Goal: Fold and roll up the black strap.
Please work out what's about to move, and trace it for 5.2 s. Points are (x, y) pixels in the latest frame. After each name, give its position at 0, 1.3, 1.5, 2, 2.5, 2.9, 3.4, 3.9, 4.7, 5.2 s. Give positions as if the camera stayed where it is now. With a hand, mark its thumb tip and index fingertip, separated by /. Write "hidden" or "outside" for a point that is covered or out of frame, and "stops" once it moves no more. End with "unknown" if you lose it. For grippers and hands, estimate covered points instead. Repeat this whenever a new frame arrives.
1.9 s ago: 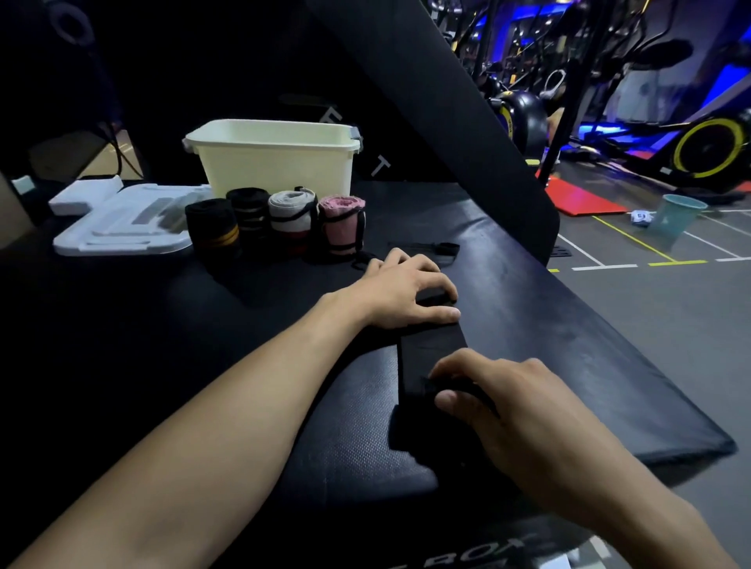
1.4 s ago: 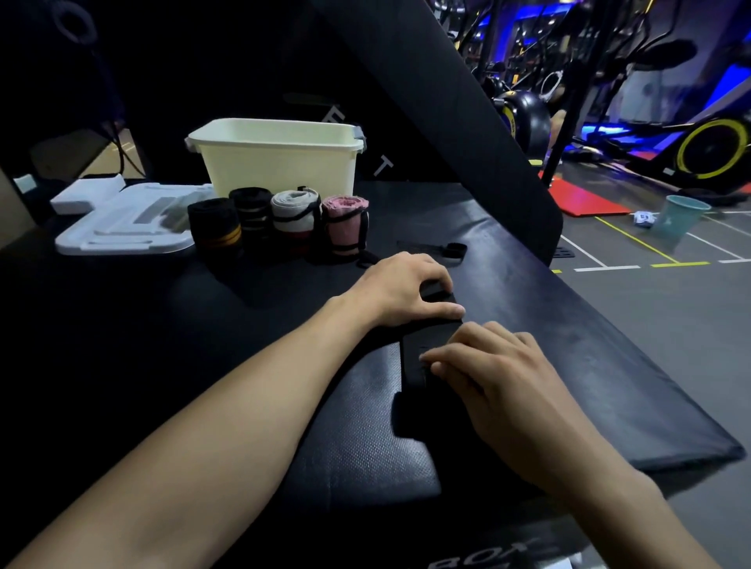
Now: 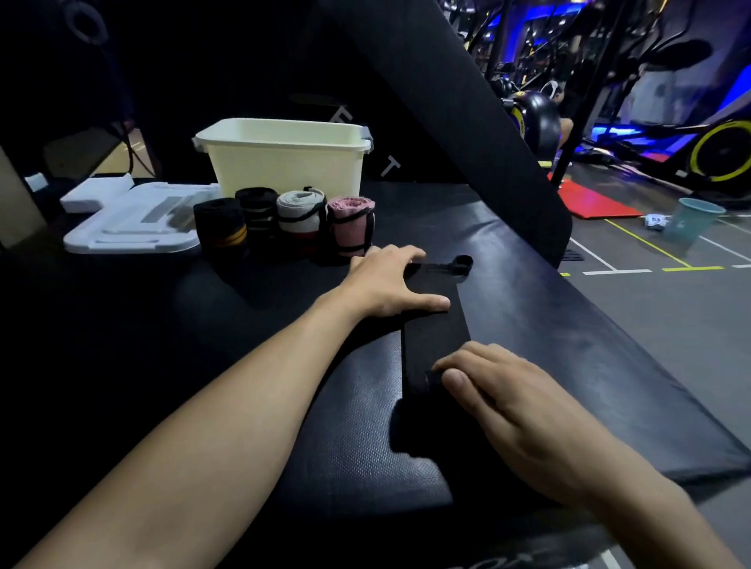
black strap: (434, 346) (439, 349) (437, 348) (436, 338) (429, 329) (437, 329) (441, 315) (506, 315) (506, 317) (539, 310)
left hand: (449, 304)/(427, 255) (435, 291)/(430, 290) (436, 296)/(430, 287) (439, 311)/(428, 298) (436, 304)/(430, 296) (432, 295)/(429, 294) (421, 292)/(441, 293) (487, 302)/(500, 268) (538, 302)/(517, 282) (510, 302)/(526, 260)
right hand: (447, 371)/(431, 385) (416, 429)/(429, 371) (431, 425)/(428, 349) (432, 348)/(433, 348) (445, 335)/(435, 317) (406, 360)/(431, 322) (432, 337)/(438, 277) (542, 293)/(507, 291) (504, 328)/(504, 307) (561, 324)/(519, 307)

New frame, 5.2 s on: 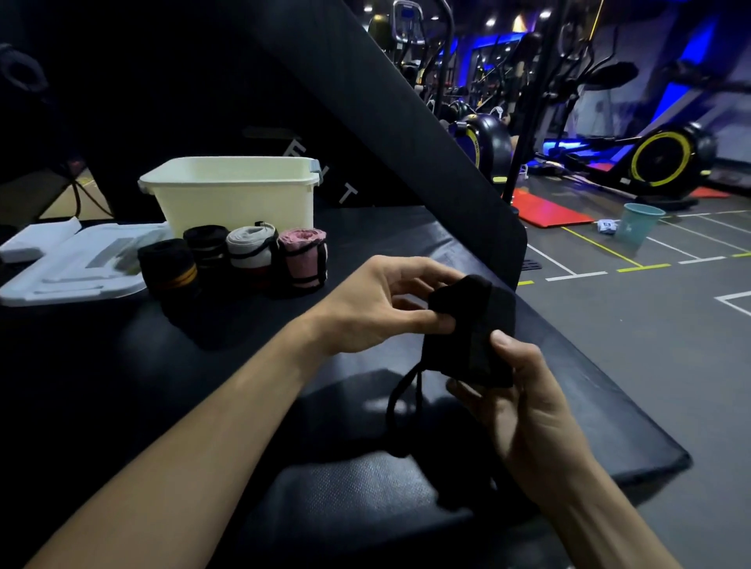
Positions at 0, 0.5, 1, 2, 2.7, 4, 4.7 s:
black strap: (472, 332) (499, 333) (502, 333) (477, 321) (478, 325) (472, 337) (428, 289)
left hand: (447, 325)/(459, 284) (475, 335)/(445, 289) (442, 273)/(442, 278) (435, 271)/(424, 286) (454, 296)/(466, 302) (444, 317)/(413, 347) (430, 267)/(418, 258)
right hand: (484, 346)/(453, 330) (505, 345)/(466, 327) (490, 341)/(493, 327) (480, 326)/(469, 315) (507, 309)/(451, 310) (468, 339)/(444, 323) (471, 329)/(458, 328)

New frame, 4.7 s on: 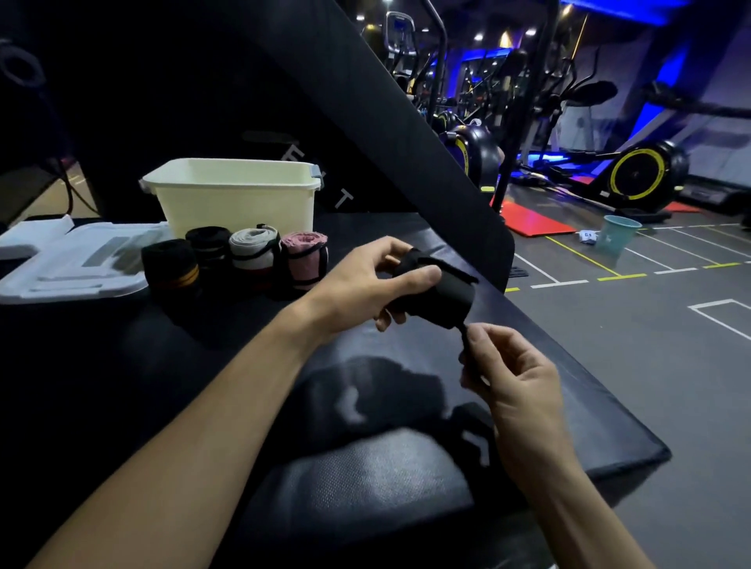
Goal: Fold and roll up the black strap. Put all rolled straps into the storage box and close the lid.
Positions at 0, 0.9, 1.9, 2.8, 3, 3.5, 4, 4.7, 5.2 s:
black strap: (432, 292) (440, 287) (447, 390) (429, 306) (399, 310) (290, 297) (290, 274) (120, 404) hidden
cream plastic storage box: (235, 198) (235, 198) (235, 198) (235, 198) (235, 198) (242, 194) (234, 181) outside outside
left hand: (434, 271)/(422, 263) (425, 266)/(431, 279) (451, 347)/(453, 370) (427, 287)/(437, 282) (410, 283)/(410, 297) (198, 187)/(204, 167) (166, 173)/(179, 180) outside outside
right hand: (474, 329)/(460, 329) (528, 313)/(515, 318) (443, 340)/(448, 353) (451, 307)/(447, 295) (411, 317)/(420, 298) (310, 340)/(324, 273) (296, 332)/(309, 265) (301, 356)/(320, 260) outside

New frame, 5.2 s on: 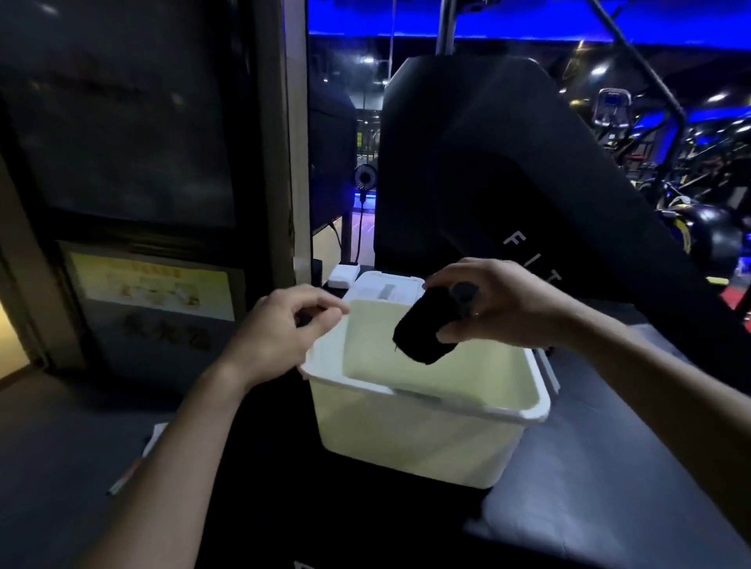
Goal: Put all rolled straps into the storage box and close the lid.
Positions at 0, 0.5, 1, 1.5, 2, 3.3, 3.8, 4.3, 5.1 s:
black strap: (427, 325) (355, 353) (371, 345) stops
black and yellow rolled strap: hidden hidden hidden (428, 284) (352, 361) (367, 367) stops
white and red rolled strap: (500, 316) (500, 316) (500, 316) (500, 316) (500, 316) (468, 254) (404, 367) (422, 365) (422, 365)
pink rolled strap: (541, 328) (541, 328) (541, 328) (541, 328) (541, 328) (541, 328) (541, 328) (541, 328) (450, 299)
cream plastic storage box: (425, 393) (422, 387) (425, 385) (429, 382) (430, 391) (425, 383) (425, 388) (437, 385) (442, 385)
left hand: (341, 309)/(349, 311) (337, 315)/(349, 301) (336, 318)/(348, 304) (334, 316)/(346, 305) (320, 310)/(338, 303) (328, 310)/(341, 305) (326, 311)/(340, 307) (336, 311)/(350, 305) (343, 309)/(357, 306)
right hand: (442, 335)/(424, 288) (375, 370)/(343, 342) (455, 319)/(428, 294) (429, 288)/(425, 265) (365, 383)/(330, 359) (467, 271)/(461, 235) (413, 387)/(381, 348) (480, 283)/(481, 282) (458, 292)/(446, 263)

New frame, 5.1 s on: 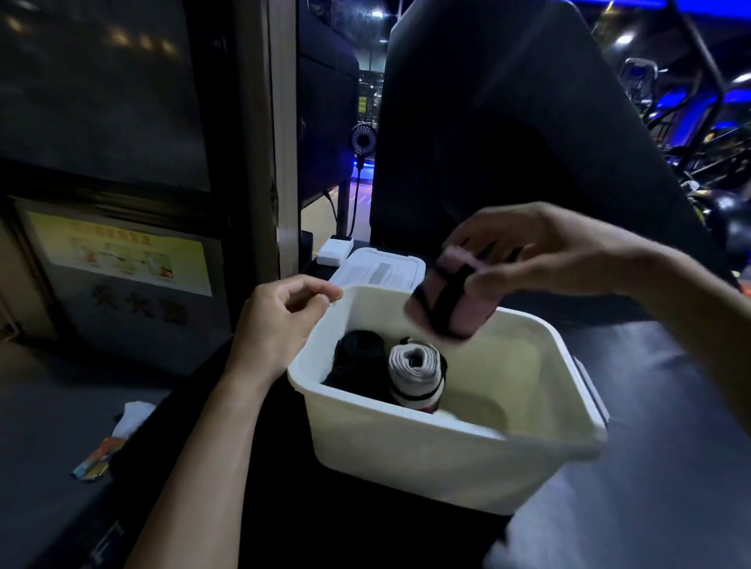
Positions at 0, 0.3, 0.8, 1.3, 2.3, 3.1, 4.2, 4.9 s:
black rolled strap with gray stripes: (463, 290) (463, 290) (463, 290) (465, 289) (470, 385) (549, 329) (549, 329) hidden
pink rolled strap: (453, 296) (414, 386) (408, 399) (408, 399) (408, 399) (408, 399) (408, 399) hidden
cream plastic storage box: (437, 397) (437, 397) (437, 396) (442, 393) (440, 404) (536, 347) (533, 335) (545, 361)
white plastic box lid: (380, 271) (380, 271) (380, 271) (380, 271) (380, 271) (380, 271) (376, 249) (566, 274)
left hand: (322, 298)/(339, 294) (321, 298)/(338, 295) (321, 298)/(338, 295) (326, 296)/(341, 293) (337, 328)/(335, 311) (467, 319)/(459, 305) (341, 235)/(313, 205) (459, 260)/(451, 251)
right hand: (465, 288)/(450, 249) (435, 420)/(383, 373) (444, 265)/(425, 267) (457, 311)/(448, 290) (475, 384)/(455, 360) (568, 308)/(572, 329) (567, 326)/(574, 345) (697, 319)/(682, 332)

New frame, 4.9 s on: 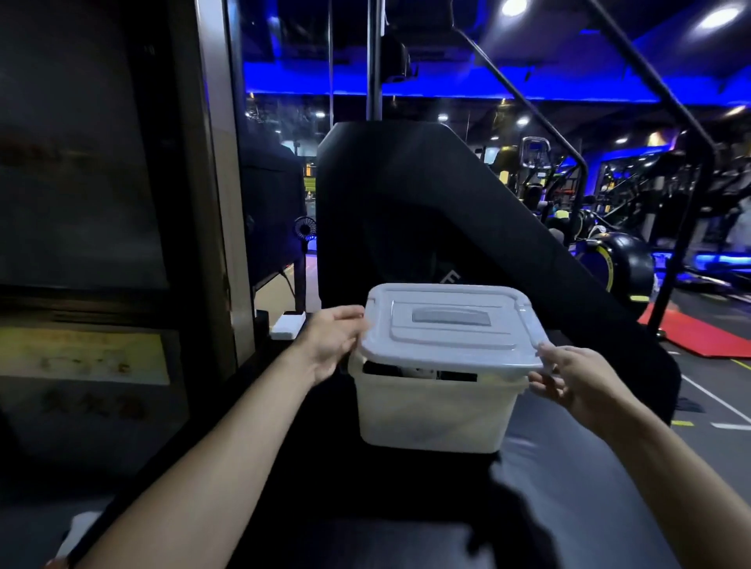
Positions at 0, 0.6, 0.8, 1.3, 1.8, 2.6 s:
white plastic box lid: (451, 325) (438, 349) stops
left hand: (371, 325)/(367, 318) (361, 358)/(354, 365) (365, 353)/(357, 360) (372, 349)/(361, 349) (377, 349)/(354, 360) (409, 369)/(409, 349)
right hand: (537, 346)/(531, 357) (515, 377)/(519, 385) (511, 369)/(511, 374) (501, 347)/(514, 355) (498, 352)/(520, 349) (467, 386)/(476, 357)

